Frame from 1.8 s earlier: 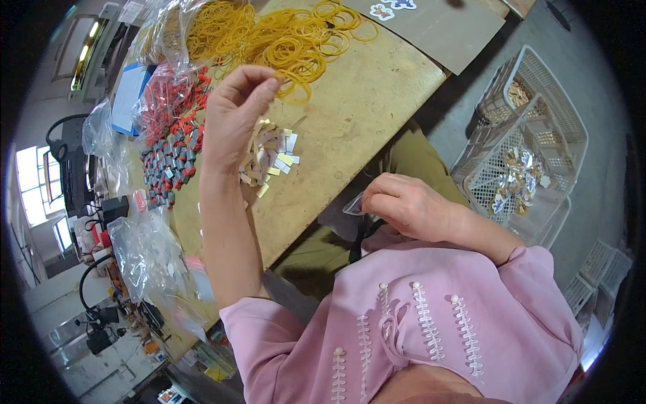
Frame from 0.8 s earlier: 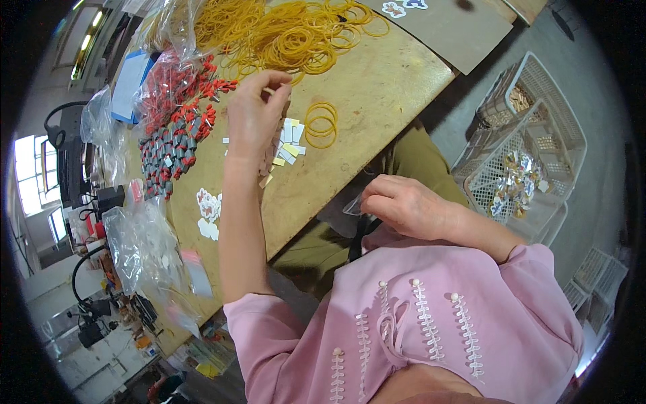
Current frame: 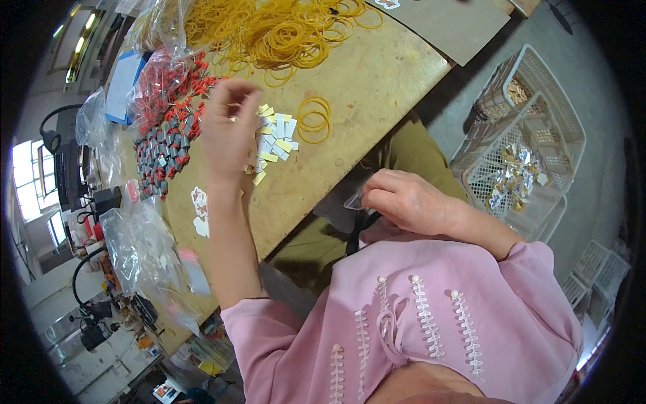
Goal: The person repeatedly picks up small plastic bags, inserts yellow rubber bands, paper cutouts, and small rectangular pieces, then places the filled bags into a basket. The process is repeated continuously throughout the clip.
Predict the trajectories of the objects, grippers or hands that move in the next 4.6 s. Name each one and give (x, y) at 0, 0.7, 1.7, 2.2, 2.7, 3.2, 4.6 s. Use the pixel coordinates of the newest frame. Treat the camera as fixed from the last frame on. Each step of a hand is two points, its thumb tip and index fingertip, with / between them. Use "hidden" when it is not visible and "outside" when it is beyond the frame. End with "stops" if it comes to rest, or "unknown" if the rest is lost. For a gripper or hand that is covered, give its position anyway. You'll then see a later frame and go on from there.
small clear zip bag: (355, 201) (357, 203) (346, 192) (347, 215) (341, 217) (383, 162) (381, 132)
small bunch of yellow rubber bands: (313, 119) (317, 124) (335, 138) (353, 210) (341, 214) (384, 163) (377, 132)
left hand: (257, 94)/(254, 90) (306, 112)/(297, 110) (311, 150)/(303, 136) (334, 227)/(338, 219) (330, 241)/(328, 218) (364, 141)/(365, 129) (366, 110)/(371, 114)
right hand: (378, 218)/(371, 205) (381, 223)/(374, 207) (363, 207)/(357, 198) (362, 226)/(349, 222) (361, 221)/(354, 218) (398, 179)/(394, 169) (392, 111)/(385, 104)

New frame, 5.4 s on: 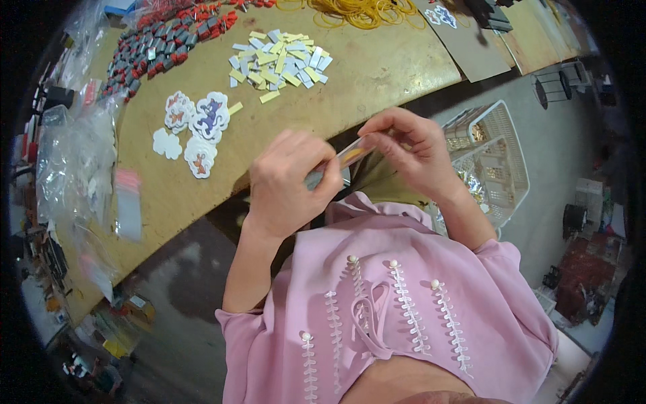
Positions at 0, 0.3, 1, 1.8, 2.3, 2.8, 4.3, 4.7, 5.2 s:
small clear zip bag: (346, 159) (350, 169) (351, 172) (373, 157) (385, 152) hidden hidden hidden hidden
small bunch of yellow rubber bands: (351, 156) (349, 169) (351, 174) (374, 157) (387, 153) hidden hidden hidden hidden
small clear zip bag: hidden hidden hidden hidden hidden hidden (285, 198) (307, 192) (304, 188)
left hand: (330, 160)/(323, 162) (304, 172)/(338, 167) (324, 172)/(322, 158) outside outside unknown
right hand: (366, 137)/(362, 133) (382, 181)/(373, 178) (364, 144)/(350, 144) (393, 132)/(378, 133) (414, 131)/(402, 130) (474, 168)/(476, 168) (298, 198)/(303, 209) (299, 192)/(313, 199) (317, 179)/(318, 178)

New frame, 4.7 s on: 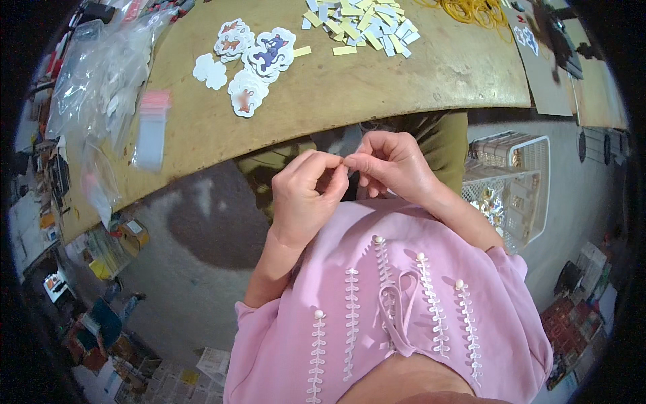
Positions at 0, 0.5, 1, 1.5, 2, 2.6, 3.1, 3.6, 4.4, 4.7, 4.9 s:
small clear zip bag: (352, 162) (350, 156) (348, 175) (340, 173) (343, 172) (339, 173) (341, 169) (344, 158) (342, 163) stops
paper mouse cutout: (245, 96) (245, 96) (245, 96) (248, 94) (247, 94) (248, 94) (221, 92) hidden hidden hidden hidden
left hand: (342, 166)/(336, 163) (342, 178)/(338, 176) (262, 124)/(255, 105) (242, 109)/(240, 95) (251, 113)/(247, 100) (242, 111)/(247, 101) (216, 97)/(215, 91) (324, 167)/(329, 157) (273, 68)/(263, 53) (277, 63)/(265, 54) (269, 56)/(264, 52)
right hand: (345, 159)/(356, 170) (366, 151)/(368, 150) (375, 190)/(358, 179) (371, 186)/(356, 176) (369, 188)/(357, 178) (365, 187)/(354, 178) (367, 184)/(356, 173) (358, 190)/(352, 168) (372, 185)/(362, 171) (366, 183)/(359, 173) unknown

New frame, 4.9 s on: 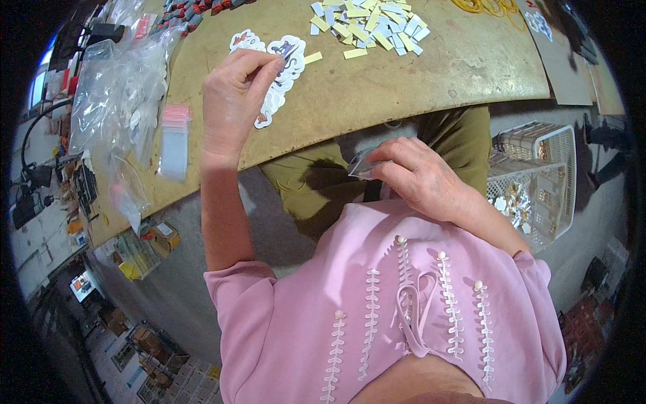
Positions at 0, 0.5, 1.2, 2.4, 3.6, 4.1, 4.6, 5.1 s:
small clear zip bag: (361, 167) (363, 168) (368, 152) (368, 163) (376, 160) (383, 138) (377, 137) (377, 137)
purple cat paper cutout: (285, 58) (285, 55) (246, 50) (367, 164) hidden hidden hidden hidden
small yellow rectangular pieces: hidden (354, 53) (354, 53) (354, 53) (352, 55) (349, 90) (347, 101) (362, 114)
left hand: (280, 65)/(276, 61) (276, 73)/(273, 65) (240, 70)/(237, 62) (362, 177)/(363, 165) (346, 71)/(338, 59) (345, 94)/(337, 84) (346, 110)/(337, 94) (358, 120)/(351, 110)

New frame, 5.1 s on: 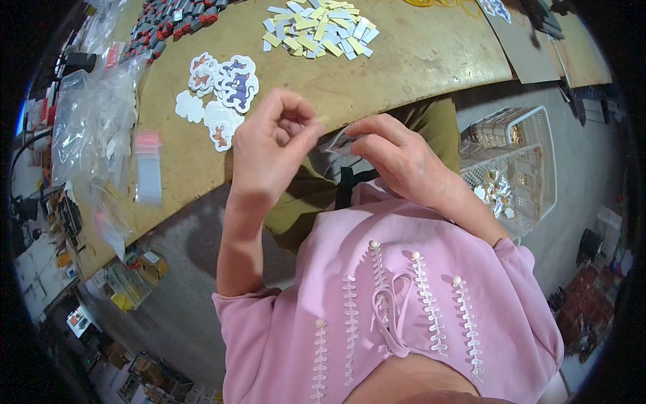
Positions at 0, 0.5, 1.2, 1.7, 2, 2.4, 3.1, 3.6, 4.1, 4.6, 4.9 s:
small clear zip bag: (338, 142) (345, 147) (347, 155) (343, 133) (354, 133) (367, 138) (386, 107) (389, 111) (387, 128) (390, 142) (392, 137)
small yellow rectangular pieces: (319, 122) hidden hidden hidden hidden hidden hidden hidden (404, 98) (400, 96) (405, 94)
grey and red plastic piece: hidden hidden (185, 32) (219, 44) (350, 129) (376, 135) hidden hidden (386, 103) stops
small red pins: hidden hidden hidden hidden hidden hidden (383, 51) (388, 82) (391, 113) (385, 121) (389, 119)
left hand: (317, 128)/(309, 120) (321, 159)/(334, 143) (187, 33)/(182, 22) (218, 56)/(208, 39) (337, 141)/(351, 116) outside (370, 45)/(369, 28) (374, 121)/(374, 74) (362, 126)/(370, 113) (359, 129)/(367, 126) (364, 128)/(372, 125)
right hand: (367, 161)/(359, 148) (366, 166)/(354, 149) (377, 161)/(362, 154) (373, 150)/(364, 139) (367, 158)/(355, 141) (391, 172)/(382, 149) (407, 134)/(400, 120) (408, 116)/(405, 106) (417, 160)/(415, 145) (417, 187)/(415, 176) (418, 183)/(421, 170)

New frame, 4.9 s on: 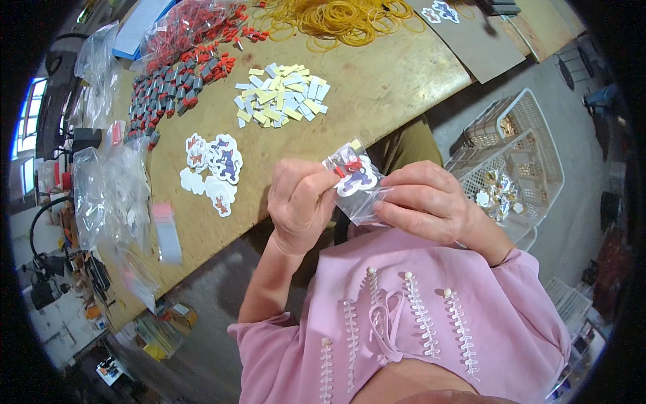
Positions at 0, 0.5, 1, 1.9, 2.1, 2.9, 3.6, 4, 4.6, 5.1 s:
small clear zip bag: (355, 183) (371, 180) (383, 179) (375, 180) (373, 180) (369, 182) (365, 184) (366, 186) (368, 188) (363, 191)
purple cat paper cutout: (356, 178) (371, 176) hidden hidden hidden hidden hidden hidden hidden hidden
grey and red plastic piece: (343, 157) (372, 161) hidden hidden hidden hidden hidden hidden hidden hidden
small red pins: (349, 168) (372, 167) hidden hidden hidden hidden hidden hidden hidden hidden
small bunch of yellow rubber bands: hidden hidden (327, 26) (308, 28) (308, 33) (317, 61) (318, 60) (319, 57) (324, 57) (262, 72)
left hand: (334, 178)/(334, 178) (345, 175)/(354, 164) (331, 29)/(326, 21) (294, 7)/(301, 13) (293, 14)/(300, 20) (290, 36)/(305, 40) (302, 39)/(296, 30) (321, 66)/(311, 62) (319, 63)/(310, 60) (261, 66)/(259, 47)
right hand: (387, 217)/(382, 207) (394, 209)/(392, 197) (402, 201)/(400, 187) (397, 199)/(391, 185) (395, 197)/(388, 184) (391, 199)/(385, 188) (387, 201)/(382, 191) stops

